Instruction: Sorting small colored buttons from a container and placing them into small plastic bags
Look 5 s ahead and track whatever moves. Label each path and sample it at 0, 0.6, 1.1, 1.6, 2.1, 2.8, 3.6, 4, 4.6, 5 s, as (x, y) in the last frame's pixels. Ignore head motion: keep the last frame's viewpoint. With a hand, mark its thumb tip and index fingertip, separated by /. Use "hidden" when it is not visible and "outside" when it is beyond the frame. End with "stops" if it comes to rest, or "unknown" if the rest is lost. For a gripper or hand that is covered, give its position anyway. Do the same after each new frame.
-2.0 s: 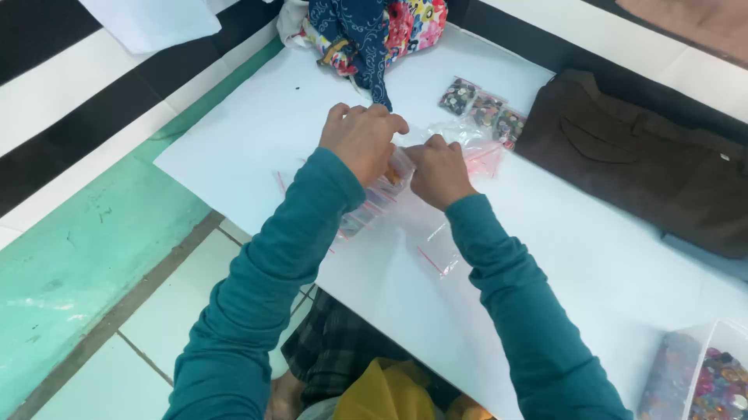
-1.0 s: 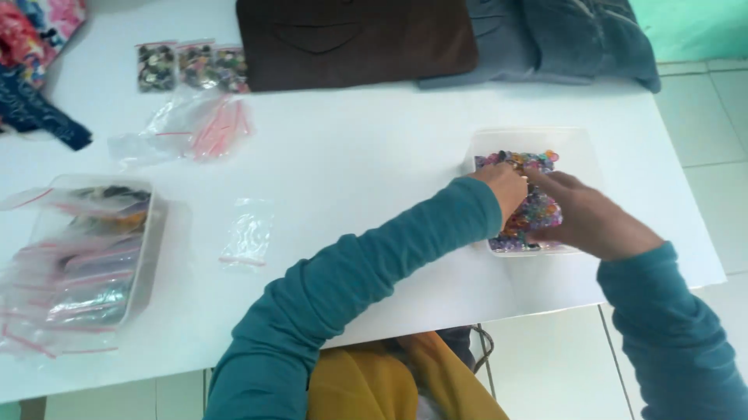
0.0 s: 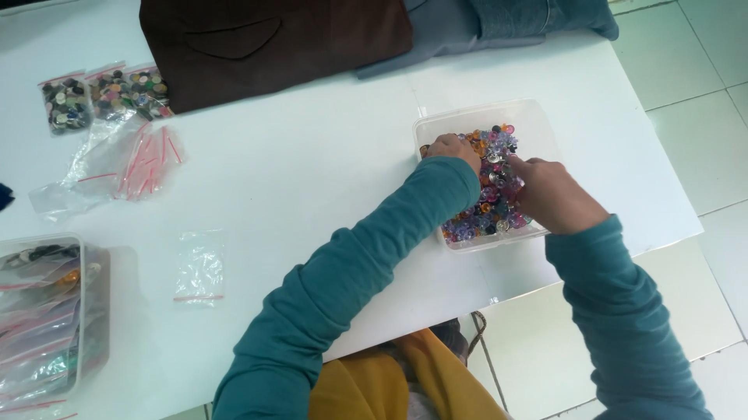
pink button: hidden hidden hidden hidden hidden hidden hidden (353, 204) (304, 228) (303, 228)
pink button: hidden hidden hidden hidden hidden hidden hidden (406, 187) (323, 222) (323, 221)
left hand: (458, 181)/(451, 156) (452, 186)/(461, 165) (462, 177)/(459, 184) (402, 184)/(399, 176) (301, 205)/(294, 199) (396, 170)/(399, 163) (467, 164)/(473, 165) (358, 208)/(344, 205) (304, 236)/(298, 229) (315, 226)/(310, 215)
right hand: (524, 197)/(504, 160) (515, 180)/(493, 162) (488, 205)/(479, 192) (444, 187)/(432, 176) (320, 203)/(306, 199) (439, 171)/(423, 166) (503, 170)/(489, 157) (400, 199)/(398, 184) (321, 230)/(317, 221) (331, 229)/(322, 216)

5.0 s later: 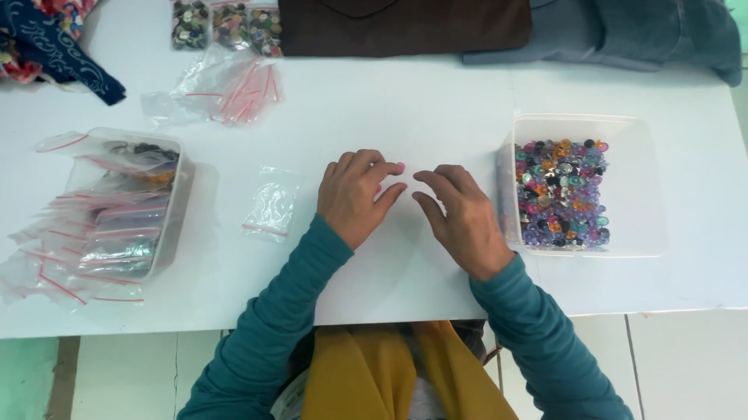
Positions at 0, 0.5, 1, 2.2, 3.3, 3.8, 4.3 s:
left hand: (400, 187)/(396, 175) (536, 180)/(534, 182) (540, 174)/(536, 176) (376, 218)/(372, 207) (531, 196)/(530, 197) (538, 190)/(535, 192) (440, 204)/(431, 199)
right hand: (420, 192)/(416, 176) (544, 208)/(549, 195) (537, 209)/(544, 201) (395, 211)/(394, 201) (549, 222)/(547, 210) (543, 220)/(550, 210) (483, 207)/(486, 195)

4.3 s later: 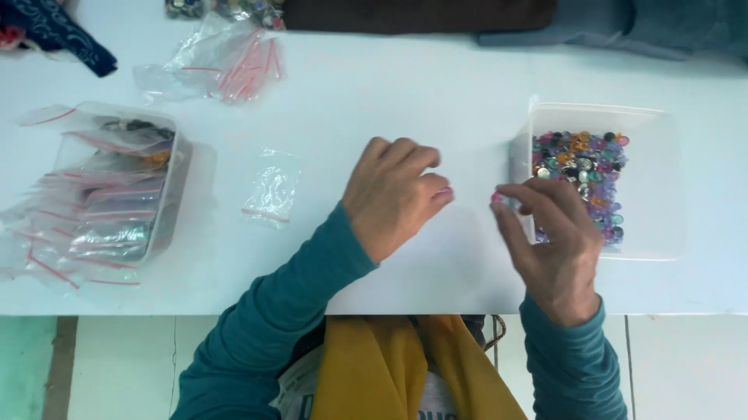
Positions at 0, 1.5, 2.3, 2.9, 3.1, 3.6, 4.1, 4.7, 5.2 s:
small clear zip bag with red seal: (272, 187) (272, 187) (272, 187) (272, 187) (272, 187) (272, 187) (257, 194) (389, 112) (384, 143)
pink button: (449, 190) hidden hidden (384, 219) stops
pink button: (497, 198) hidden hidden (402, 219) stops
pink button: hidden hidden (603, 162) (406, 243) hidden hidden hidden (402, 243) (402, 243)
left hand: (450, 196)/(441, 190) (566, 173)/(561, 175) (553, 180)/(548, 167) (373, 251)/(366, 238) (374, 250)/(366, 238) (254, 240)/(249, 231) (232, 243)/(210, 217) (376, 117)/(367, 120) (374, 134)/(364, 142)
right hand: (497, 201)/(500, 189) (618, 165)/(613, 153) (612, 168)/(618, 157) (398, 251)/(396, 242) (393, 246)/(393, 239) (303, 227)/(301, 213) (264, 216)/(267, 213) (395, 113)/(391, 104) (374, 159)/(383, 141)

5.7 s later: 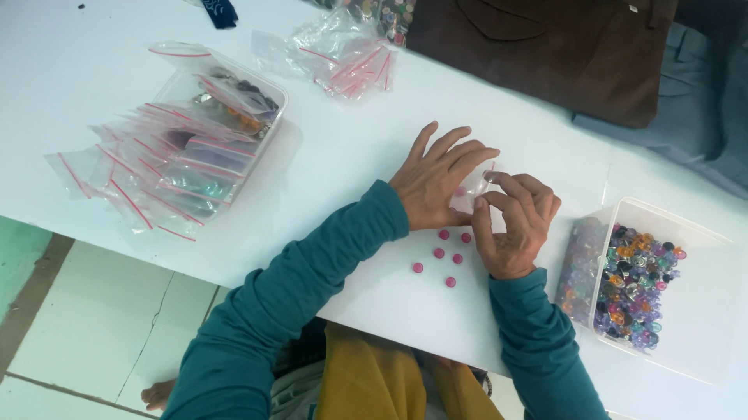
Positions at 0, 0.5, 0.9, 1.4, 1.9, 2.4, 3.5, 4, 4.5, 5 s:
small clear zip bag with red seal: (475, 187) (465, 190) (457, 159) (456, 165) (456, 177) (448, 161) (464, 175) (459, 165) stops
pink button: (459, 191) (459, 191) (459, 191) (469, 182) (445, 172) hidden hidden hidden hidden hidden
pink button: (480, 198) (480, 198) (480, 198) (472, 185) (464, 173) hidden hidden hidden hidden hidden
pink button: (443, 234) (443, 234) (443, 234) (443, 234) (443, 234) (443, 234) (443, 234) (469, 207) (501, 174) hidden
left hand: (480, 217)/(493, 155) (474, 225)/(482, 182) (466, 193)/(468, 146) (462, 198)/(467, 152) (462, 206)/(467, 164) (455, 193)/(460, 150) (476, 207)/(481, 156) (469, 197)/(474, 145) (471, 204)/(477, 153) (466, 199)/(470, 150)
right hand: (480, 197)/(480, 199) (477, 208)/(476, 209) (503, 186)/(504, 180) (464, 195)/(467, 189) (482, 194)/(485, 176) (468, 220)/(472, 204) (519, 184)/(517, 176) (437, 237)/(434, 226) (496, 176)/(503, 164) (481, 219)/(480, 202)

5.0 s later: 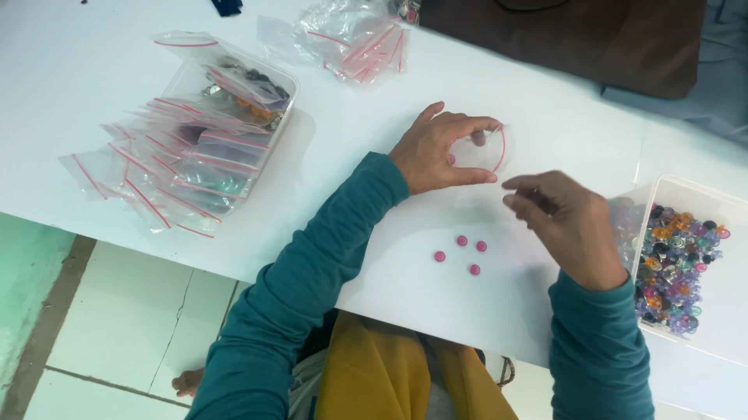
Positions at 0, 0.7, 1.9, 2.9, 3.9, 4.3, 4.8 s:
small clear zip bag with red seal: (482, 149) (485, 151) (484, 158) (496, 157) (506, 155) (521, 159) (523, 159)
left hand: (493, 182)/(495, 129) (494, 187)/(500, 131) (494, 191)/(497, 138) (501, 183)/(518, 141) (480, 174)/(496, 147) (495, 182)/(496, 160) (493, 171)/(488, 161)
right hand: (510, 202)/(508, 184) (470, 237)/(465, 221) (425, 266)/(421, 250) (536, 169)/(541, 138) (492, 173)/(505, 169) (497, 167)/(499, 169) (486, 172)/(491, 171)

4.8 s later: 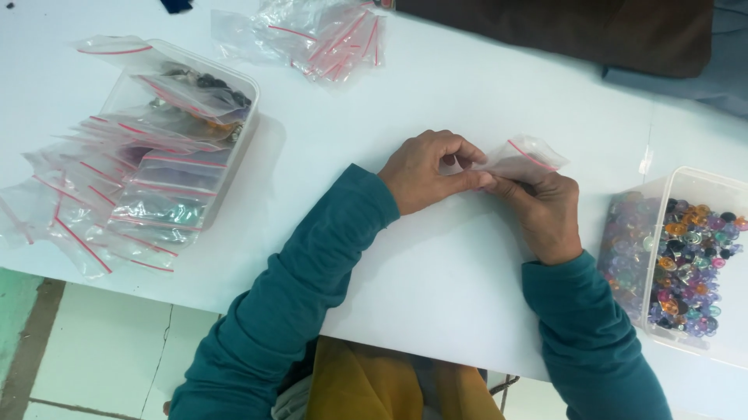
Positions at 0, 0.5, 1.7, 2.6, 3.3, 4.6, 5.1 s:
small clear zip bag with red seal: (518, 163) (510, 156) (507, 163) (521, 165) (508, 175) (512, 174) (509, 184)
left hand: (484, 179)/(478, 167) (482, 177)/(472, 171) (491, 189)/(483, 181) (502, 174)/(495, 168) (498, 170)/(493, 160) (504, 171)/(502, 158) (507, 180)/(507, 172)
right hand: (476, 179)/(482, 177) (488, 178)/(493, 172) (509, 165)/(513, 165) (494, 179)/(505, 164) (467, 192)/(474, 186) (510, 178)/(517, 171) (528, 174)/(528, 171)

